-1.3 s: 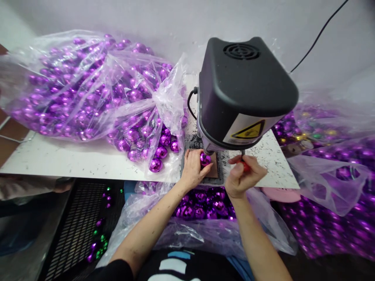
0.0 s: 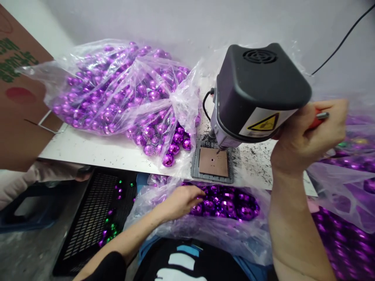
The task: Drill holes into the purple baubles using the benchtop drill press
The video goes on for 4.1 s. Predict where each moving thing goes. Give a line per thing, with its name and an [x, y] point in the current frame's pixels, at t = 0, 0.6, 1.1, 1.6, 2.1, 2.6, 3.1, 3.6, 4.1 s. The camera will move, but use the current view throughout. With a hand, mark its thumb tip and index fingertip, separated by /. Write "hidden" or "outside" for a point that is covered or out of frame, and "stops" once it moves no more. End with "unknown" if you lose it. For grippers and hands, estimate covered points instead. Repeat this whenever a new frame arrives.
drill press lever with red grip: [315, 120] [315, 112] [309, 100] [311, 99] [311, 99] [312, 99] [311, 132] [284, 162] [276, 166]
shiny purple bauble: [168, 160] [172, 158] [203, 161] [209, 156] [216, 157] stops
left hand: [200, 198]/[205, 194] [179, 158]/[174, 151] [200, 158]/[204, 155] [212, 160]/[208, 147] [218, 162]/[217, 151] stops
right hand: [315, 102]/[294, 119] [316, 90]/[296, 111] [303, 78]/[291, 101] [309, 75]/[290, 99] [312, 77]/[290, 101] [316, 78]/[290, 102] [297, 118]/[289, 123] [267, 155]/[273, 151] [263, 160]/[269, 153]

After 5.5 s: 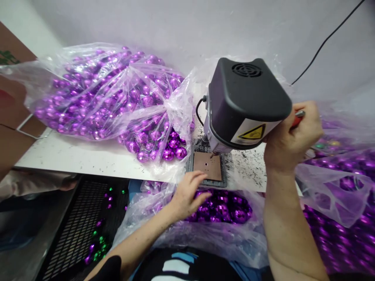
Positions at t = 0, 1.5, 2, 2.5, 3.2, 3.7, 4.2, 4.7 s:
drill press lever with red grip: [296, 119] [291, 109] [292, 110] [294, 115] [272, 167] [267, 170] [261, 171] [294, 118]
shiny purple bauble: [180, 153] [206, 162] [209, 160] [209, 162] stops
left hand: [207, 192]/[207, 174] [211, 166]/[207, 155] [214, 164]/[209, 157] [214, 166]/[210, 156] stops
right hand: [291, 101]/[278, 118] [285, 91]/[274, 110] [281, 93]/[274, 108] [286, 99]/[274, 113] [261, 160]/[263, 157] [255, 164]/[258, 158] [249, 166]/[249, 159] [289, 100]/[278, 115]

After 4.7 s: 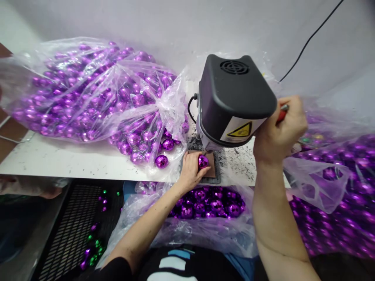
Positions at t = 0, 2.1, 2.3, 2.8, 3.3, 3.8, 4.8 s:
drill press lever with red grip: [281, 115] [277, 107] [280, 105] [276, 106] [278, 106] [276, 106] [264, 161]
shiny purple bauble: [161, 162] [96, 191] hidden hidden hidden hidden hidden
shiny purple bauble: [168, 144] [168, 144] [168, 144] [174, 146] [194, 157] [202, 161] [204, 160]
left hand: [208, 166]/[203, 155] [101, 193]/[102, 181] [102, 181]/[95, 173] [178, 148]/[178, 145] [197, 154]/[194, 151] [207, 165]/[204, 153] [207, 164]/[204, 154]
right hand: [276, 98]/[266, 112] [271, 89]/[263, 106] [267, 90]/[265, 107] [269, 89]/[264, 106] [271, 89]/[264, 106] [272, 91]/[258, 102] [250, 153]/[255, 151]

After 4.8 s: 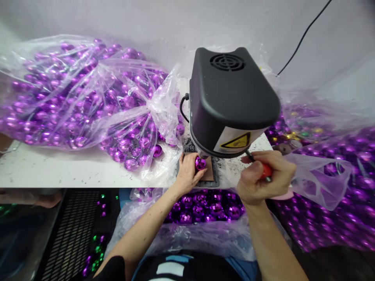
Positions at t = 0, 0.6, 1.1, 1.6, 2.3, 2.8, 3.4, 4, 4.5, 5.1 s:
drill press lever with red grip: [265, 169] [253, 175] [240, 173] [285, 142] [284, 129] [279, 106] [280, 107] [262, 171] [255, 174] [245, 172]
shiny purple bauble: [201, 163] [201, 163] [199, 163] [200, 201] hidden hidden hidden hidden hidden hidden
shiny purple bauble: [157, 151] [157, 151] [157, 151] [157, 151] [166, 156] [190, 162] [201, 164] stops
left hand: [204, 167]/[201, 157] [204, 167]/[201, 157] [205, 168]/[200, 156] [203, 202]/[205, 186] [175, 157]/[172, 148] [195, 160]/[191, 154] [206, 167]/[201, 158] stops
right hand: [248, 160]/[254, 157] [241, 166]/[240, 162] [232, 167]/[229, 165] [275, 124]/[263, 129] [273, 110]/[263, 122] [264, 87]/[262, 105] [266, 86]/[260, 104] [247, 162]/[248, 160] [242, 167]/[243, 163] [237, 167]/[233, 165]

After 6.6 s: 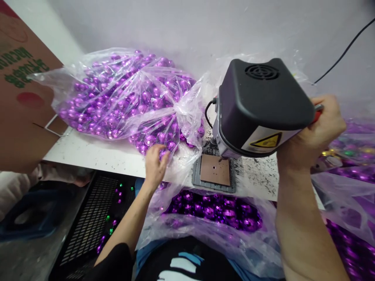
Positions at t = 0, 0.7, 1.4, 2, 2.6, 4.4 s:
drill press lever with red grip: [316, 114] [315, 114] [314, 113] [315, 113] [306, 163] [319, 139]
shiny purple bauble: hidden [194, 154] [205, 167] [217, 166] stops
left hand: [167, 152]/[166, 150] [188, 156]/[191, 148] [209, 171]/[204, 159] [221, 171]/[218, 159] stops
right hand: [300, 95]/[292, 113] [300, 94]/[295, 114] [314, 92]/[290, 109] [317, 95]/[290, 110] [286, 153]/[288, 150] [302, 134]/[292, 132]

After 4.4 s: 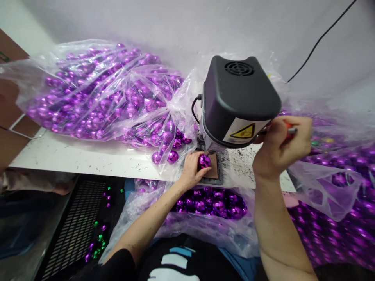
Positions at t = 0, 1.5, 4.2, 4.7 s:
drill press lever with red grip: [288, 130] [285, 108] hidden [289, 124]
shiny purple bauble: [172, 157] [203, 161] [207, 161] hidden
left hand: [210, 168]/[205, 155] [207, 165]/[203, 152] [211, 164]/[206, 154] [204, 188]/[204, 169]
right hand: [275, 127]/[268, 126] [283, 93]/[267, 108] unknown

